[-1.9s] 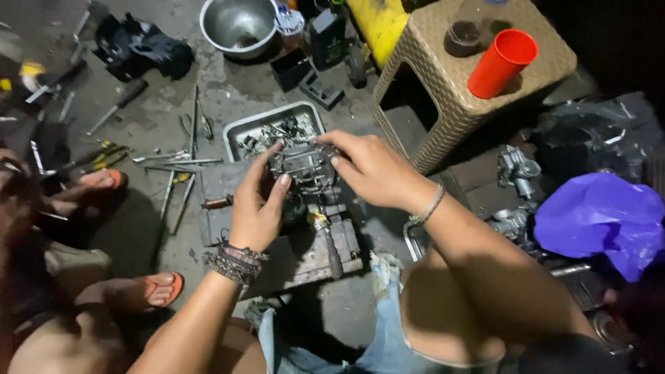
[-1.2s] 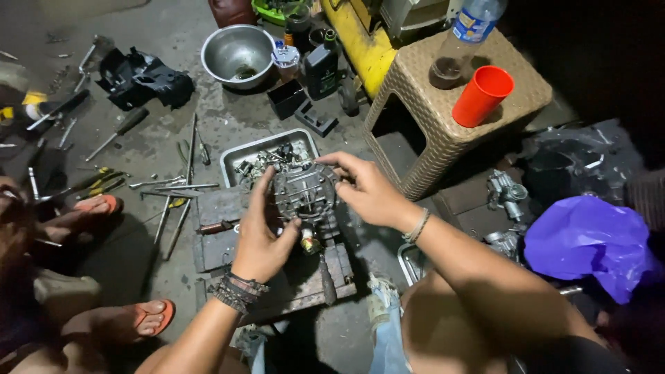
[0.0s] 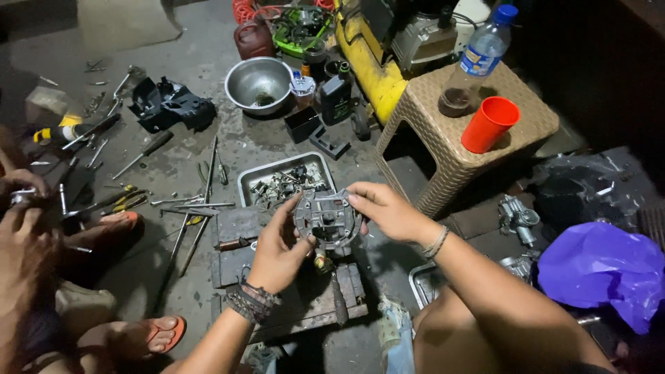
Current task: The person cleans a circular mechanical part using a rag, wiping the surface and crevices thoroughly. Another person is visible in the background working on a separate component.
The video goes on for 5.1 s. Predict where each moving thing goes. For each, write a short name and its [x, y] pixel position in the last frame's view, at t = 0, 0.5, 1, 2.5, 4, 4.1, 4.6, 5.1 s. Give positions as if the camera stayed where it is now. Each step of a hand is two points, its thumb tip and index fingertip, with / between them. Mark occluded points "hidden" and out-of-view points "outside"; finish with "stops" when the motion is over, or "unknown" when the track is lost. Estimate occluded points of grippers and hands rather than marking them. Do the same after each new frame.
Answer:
circular gray metal plate: [326, 217] [322, 217] [328, 227] [319, 218] [311, 225] [311, 227] [313, 230] [276, 193]
left hand: [311, 242]/[299, 196] [302, 240]/[298, 189] [306, 249]/[311, 198] [318, 231]/[296, 202] [311, 230]/[302, 198] [307, 232]/[304, 200] [303, 230]/[305, 201] [263, 194]/[259, 175]
right hand: [351, 195]/[341, 204] [347, 192]/[342, 207] [335, 198]/[343, 222] [326, 221]/[331, 218] [321, 252]/[313, 227] [325, 253]/[312, 229] [327, 259]/[315, 234] [336, 219]/[325, 205]

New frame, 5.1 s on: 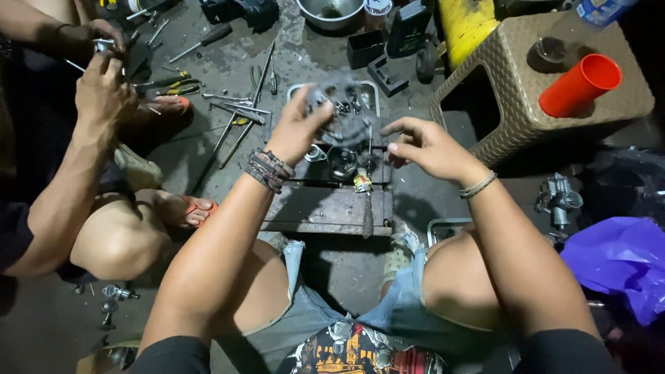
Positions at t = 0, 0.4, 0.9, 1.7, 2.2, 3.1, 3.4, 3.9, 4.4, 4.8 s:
circular gray metal plate: [341, 109] [299, 94] [293, 98] [294, 101] [304, 109] [323, 112] [325, 113] [332, 115] stops
dirty gray rag: hidden [342, 129] [342, 129] [342, 129] [342, 129] [374, 109] [364, 135] [361, 142] [359, 147] [357, 153]
left hand: [329, 107]/[327, 87] [287, 87]/[285, 83] [285, 93]/[282, 87] [290, 97]/[285, 88] [299, 106]/[296, 95] [325, 112]/[314, 104] [324, 103]/[326, 107] [338, 113]/[340, 115] [345, 118]/[345, 119] [341, 115]/[342, 123]
right hand: [394, 150]/[384, 134] [395, 159]/[395, 147] [373, 166]/[376, 155] [364, 153]/[362, 133] [366, 129]/[359, 114] [398, 97]/[398, 79] [379, 107]/[377, 106] [363, 126]/[361, 120] [368, 122]/[367, 118] [363, 126]/[362, 121]

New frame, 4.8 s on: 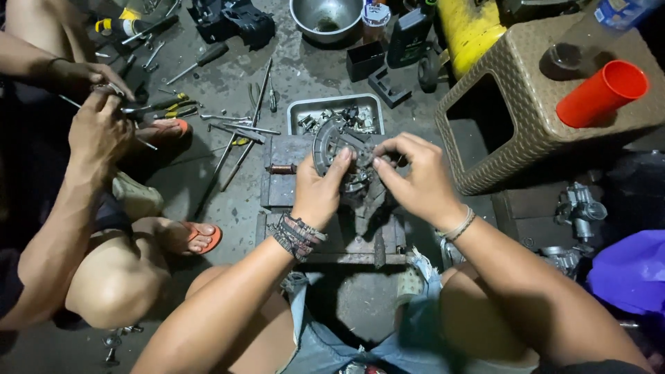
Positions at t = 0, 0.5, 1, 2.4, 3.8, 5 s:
circular gray metal plate: [343, 155] [340, 157] [334, 150] [335, 154] [337, 150] [355, 172]
dirty gray rag: [372, 193] [366, 196] [363, 202] [377, 198] [382, 179] [393, 191]
left hand: [352, 150]/[354, 157] [351, 150]/[345, 165] [343, 145]/[339, 159] [337, 145]/[341, 157] [334, 139]/[342, 153] [355, 155]/[356, 174]
right hand: [377, 161]/[376, 156] [373, 176]/[369, 171] [368, 193]/[362, 173] [382, 171]/[377, 158] [397, 149]/[396, 139] [390, 173]/[394, 164]

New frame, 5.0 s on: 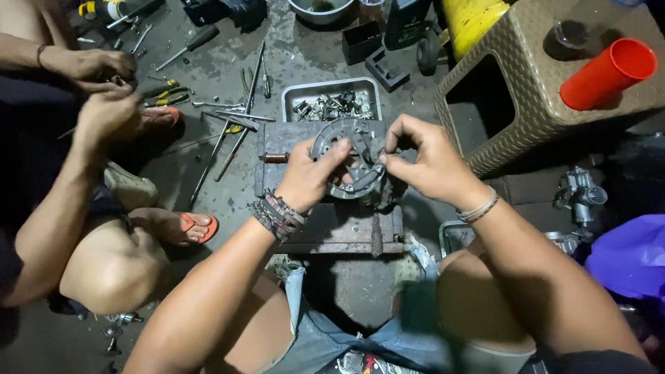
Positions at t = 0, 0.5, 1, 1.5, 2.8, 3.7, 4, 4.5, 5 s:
circular gray metal plate: [349, 157] [355, 164] [324, 138] [343, 158] [352, 171] [323, 139] [354, 175] [348, 162] [344, 156]
left hand: [349, 139]/[350, 160] [355, 140]/[356, 163] [316, 120]/[320, 138] [343, 141]/[340, 163] [358, 159]/[355, 174] [311, 123]/[316, 141] [362, 158]/[359, 176] [344, 144]/[343, 166] [345, 141]/[342, 162]
right hand: [386, 158]/[389, 148] [388, 153]/[392, 145] [396, 155]/[399, 141] [383, 162]/[385, 151] [382, 165]/[385, 151] [397, 148]/[406, 133] [381, 164]/[382, 150] [383, 160]/[383, 143] [382, 165]/[381, 149]

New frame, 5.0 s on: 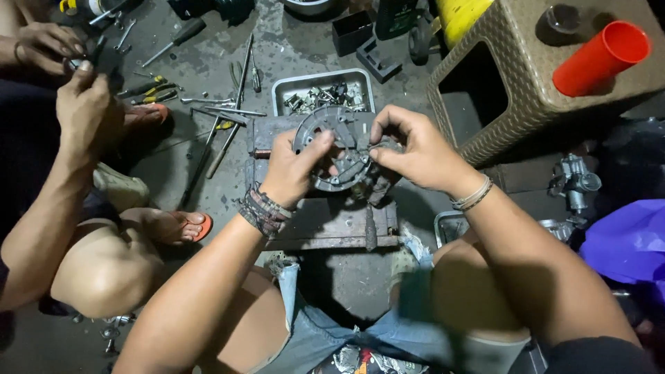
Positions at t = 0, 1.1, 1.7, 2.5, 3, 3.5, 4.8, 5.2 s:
circular gray metal plate: [334, 148] [349, 180] [312, 143] [347, 169] [348, 162] [345, 166] [360, 182] [361, 173]
dirty gray rag: [382, 169] [383, 183] [384, 169] [384, 160] [391, 154] [383, 168] [395, 178] [398, 174]
left hand: [334, 132]/[332, 154] [347, 168]/[346, 171] [295, 121]/[296, 115] [342, 154]/[344, 154] [345, 147]/[346, 142] [343, 150]/[343, 147] [361, 166]/[364, 168] [362, 166]/[360, 167]
right hand: [373, 155]/[372, 139] [375, 160]/[375, 155] [381, 152]/[380, 145] [371, 144]/[370, 126] [399, 110]/[390, 125] [371, 139]/[369, 148] [378, 145]/[400, 157] [409, 111]/[414, 141]

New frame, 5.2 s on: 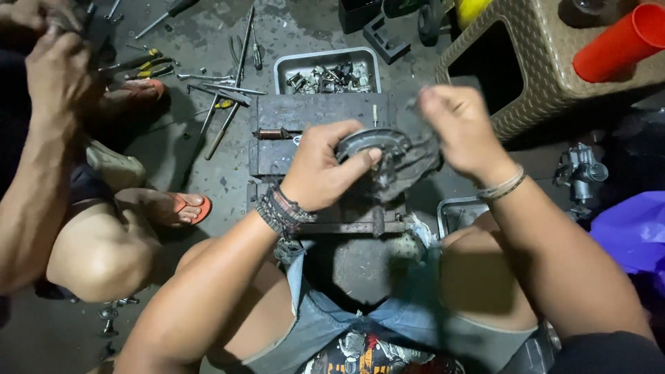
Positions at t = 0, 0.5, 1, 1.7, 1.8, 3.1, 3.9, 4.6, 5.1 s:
circular gray metal plate: [372, 159] [370, 109] [357, 155] [352, 159] [355, 160] [334, 132] [355, 153] [343, 139] [338, 136]
dirty gray rag: [408, 161] [401, 173] [403, 172] [412, 144] [400, 152] [372, 135] [376, 131] [372, 132] [370, 130]
left hand: [373, 151]/[371, 152] [375, 126]/[385, 117] [360, 130]/[350, 126] [352, 121]/[355, 131] [354, 122]/[357, 131] [308, 86]/[324, 96] [345, 116]/[350, 128] [323, 100]/[335, 109] [315, 94]/[325, 102]
right hand: [424, 95]/[428, 126] [416, 104]/[399, 122] [383, 144]/[398, 159] [414, 123]/[395, 112] [394, 138]/[376, 126] [382, 143]/[377, 134] [386, 125]/[380, 119] [384, 129]/[379, 120] [382, 127]/[374, 121]

